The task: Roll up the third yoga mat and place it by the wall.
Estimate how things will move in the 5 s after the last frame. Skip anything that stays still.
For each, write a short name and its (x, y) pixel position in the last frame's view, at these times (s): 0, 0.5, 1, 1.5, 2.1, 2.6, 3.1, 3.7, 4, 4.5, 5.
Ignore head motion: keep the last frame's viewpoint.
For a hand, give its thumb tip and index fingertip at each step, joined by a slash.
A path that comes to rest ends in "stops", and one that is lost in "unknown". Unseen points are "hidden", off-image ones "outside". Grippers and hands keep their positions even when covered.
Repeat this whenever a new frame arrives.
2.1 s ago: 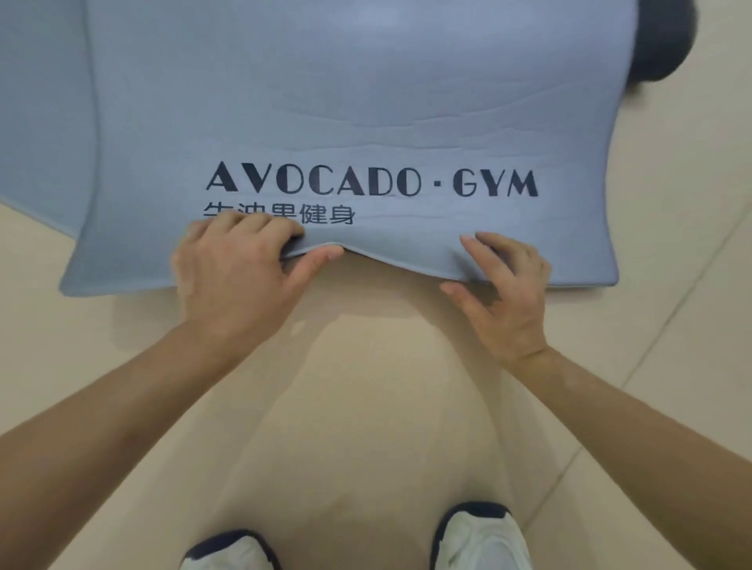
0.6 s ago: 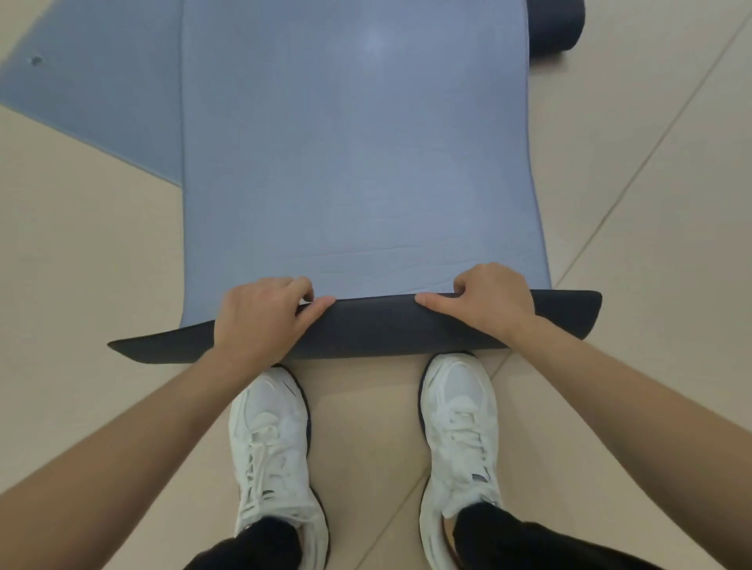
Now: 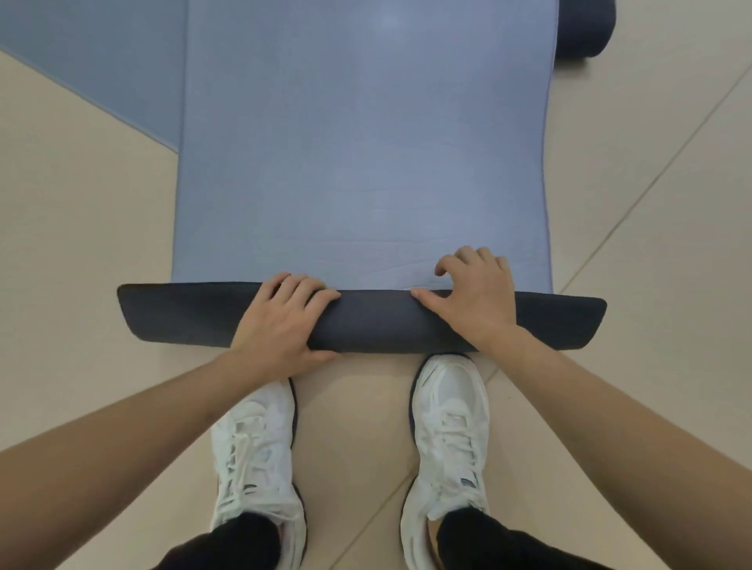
blue-grey yoga mat with black underside: (364, 170) (364, 138) (358, 143) (362, 175) (364, 188) (366, 148) (371, 109) (373, 58) (370, 62) (364, 162) (359, 237)
left hand: (338, 350)/(327, 293) (348, 299)/(328, 266) (340, 299)/(295, 284) (338, 307)/(304, 294) (339, 341)/(333, 281) (344, 267)/(336, 237) (343, 279)/(342, 212) (352, 213)/(349, 159) (344, 227)/(339, 148) (331, 276)/(330, 209) (336, 352)/(335, 289)
right hand: (417, 285)/(442, 277) (388, 322)/(414, 276) (383, 294)/(418, 277) (370, 305)/(412, 305) (385, 287)/(412, 265) (399, 278)/(428, 242) (398, 204)/(423, 208) (397, 227)/(425, 159) (401, 219)/(420, 143) (400, 277)/(417, 208) (400, 349)/(408, 285)

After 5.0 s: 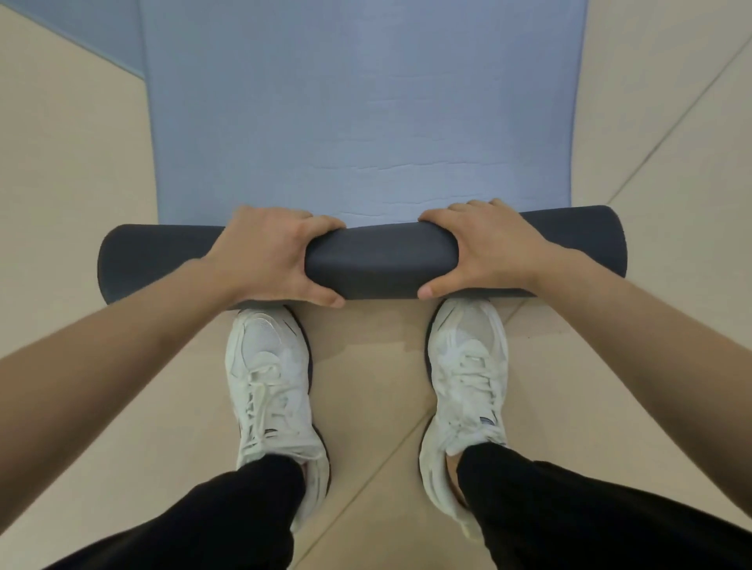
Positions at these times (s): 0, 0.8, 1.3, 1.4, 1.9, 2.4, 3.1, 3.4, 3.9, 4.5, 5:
blue-grey yoga mat with black underside: (364, 170) (354, 109) (351, 47) (352, 28) outside outside (366, 177) (361, 171) (353, 122) (352, 45) (356, 14)
left hand: (347, 298)/(341, 232) (338, 213)/(315, 167) (349, 148)/(321, 117) (348, 125)/(324, 110) (370, 141)/(332, 66) (374, 111)/(307, 80) (375, 268)/(314, 232) (373, 233)/(322, 223) (348, 193)/(332, 160) (349, 94)/(335, 91) (363, 140)/(329, 68)
right hand: (415, 292)/(421, 224) (409, 188)/(436, 161) (408, 137)/(431, 115) (397, 169)/(429, 122) (390, 105)/(419, 70) (380, 110)/(421, 76) (383, 259)/(417, 220) (397, 250)/(422, 204) (387, 147)/(411, 153) (406, 152)/(432, 105) (398, 66)/(420, 51)

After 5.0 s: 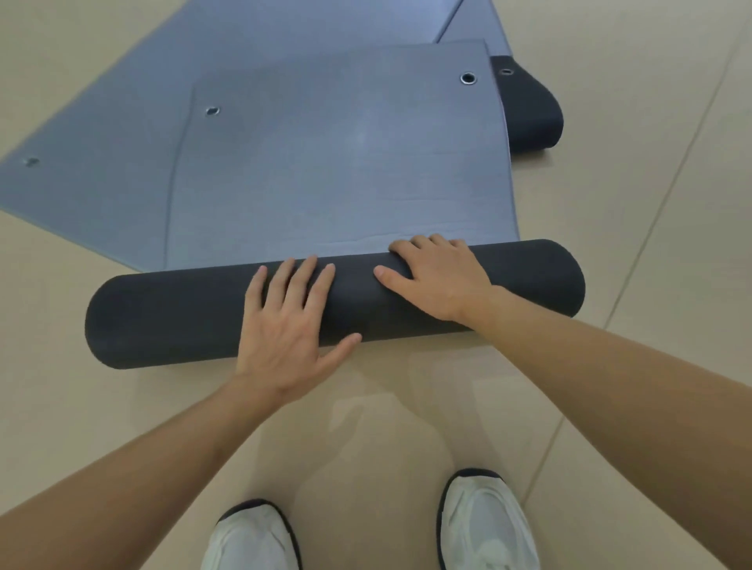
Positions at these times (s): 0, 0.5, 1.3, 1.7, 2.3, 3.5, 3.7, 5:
blue-grey yoga mat with black underside: (341, 235) (341, 226) (345, 379) (340, 378) (332, 334) (342, 272) (342, 263) (348, 298)
left hand: (351, 329)/(320, 272) (361, 260)/(312, 248) (366, 430)/(306, 414) (359, 410)/(325, 385) (351, 332)/(333, 325) (351, 323)/(324, 251) (355, 303)/(324, 236) (380, 341)/(350, 283)
right hand: (378, 269)/(395, 250) (378, 272)/(402, 235) (390, 444)/(424, 400) (389, 429)/(416, 384) (379, 387)/(400, 333) (362, 311)/(388, 248) (362, 303)/(384, 235) (379, 335)/(399, 275)

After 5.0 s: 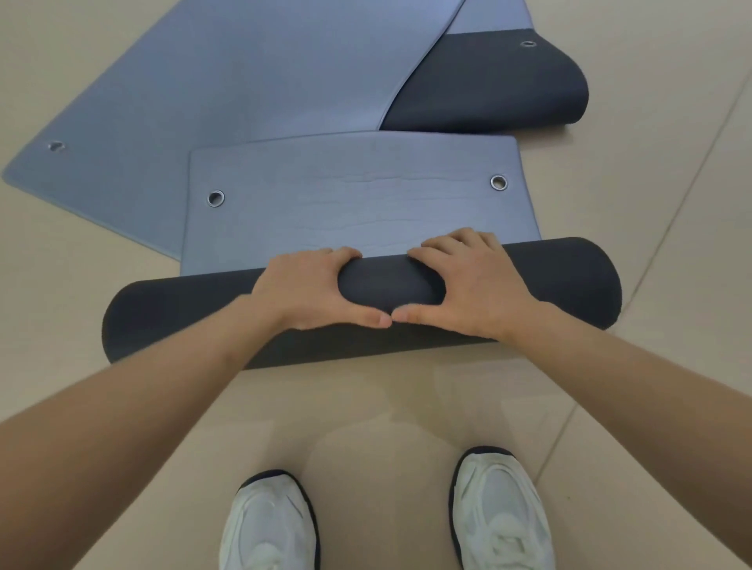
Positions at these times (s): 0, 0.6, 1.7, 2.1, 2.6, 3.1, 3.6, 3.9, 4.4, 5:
blue-grey yoga mat with black underside: (362, 276) (366, 308) (352, 312) (361, 391) (354, 379) (346, 333) (354, 300) (354, 269) (325, 240) (327, 223)
left hand: (395, 317)/(364, 262) (393, 338)/(360, 301) (346, 372)/(349, 289) (345, 451)/(362, 360) (381, 448)/(351, 340) (380, 336)/(357, 271) (365, 366)/(341, 280) (371, 303)/(341, 218) (360, 260)/(348, 204) (421, 286)/(428, 212)
right hand: (393, 311)/(413, 253) (408, 374)/(419, 292) (416, 361)/(402, 275) (426, 444)/(408, 360) (415, 383)/(423, 300) (405, 383)/(419, 295) (398, 308)/(405, 239) (456, 285)/(476, 214) (466, 262)/(511, 208) (515, 276)/(530, 195)

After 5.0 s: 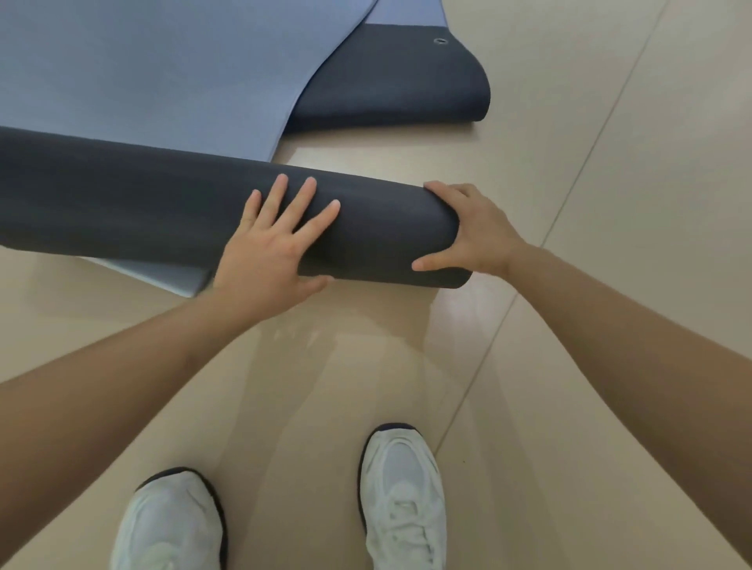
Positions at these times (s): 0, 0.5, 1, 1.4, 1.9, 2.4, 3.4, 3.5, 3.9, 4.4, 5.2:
blue-grey yoga mat with black underside: (223, 212) (202, 222) (242, 238) (264, 262) (207, 287) (221, 351) outside outside outside outside outside
left hand: (326, 275)/(330, 202) (286, 238)/(283, 198) (337, 370)/(268, 329) (321, 369)/(247, 329) unknown
right hand: (412, 265)/(428, 188) (362, 311)/(378, 295) (358, 328)/(377, 300) (359, 342)/(378, 291) unknown

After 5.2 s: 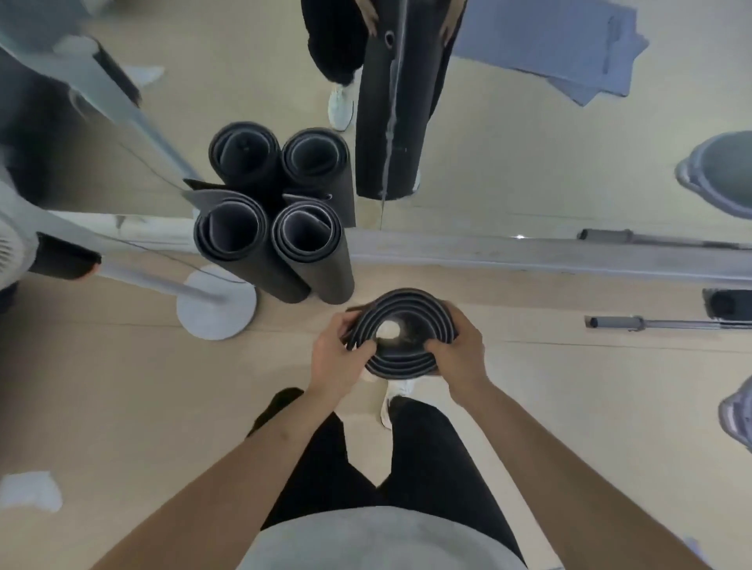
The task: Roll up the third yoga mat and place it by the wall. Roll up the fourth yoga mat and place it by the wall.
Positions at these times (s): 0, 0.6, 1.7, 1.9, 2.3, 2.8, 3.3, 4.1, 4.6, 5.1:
blue-grey yoga mat with black underside: (402, 333) (394, 257) (396, 253) (396, 253) (396, 253) (396, 253) (396, 253) hidden hidden hidden
left hand: (370, 346)/(366, 317) (380, 273)/(367, 246) (370, 303)/(372, 292) (371, 315)/(381, 303) (436, 438)/(455, 442) outside outside outside outside outside
right hand: (429, 350)/(426, 306) (407, 241)/(408, 230) (441, 286)/(441, 275) (449, 316)/(446, 302) (501, 501)/(511, 476) outside outside outside outside outside

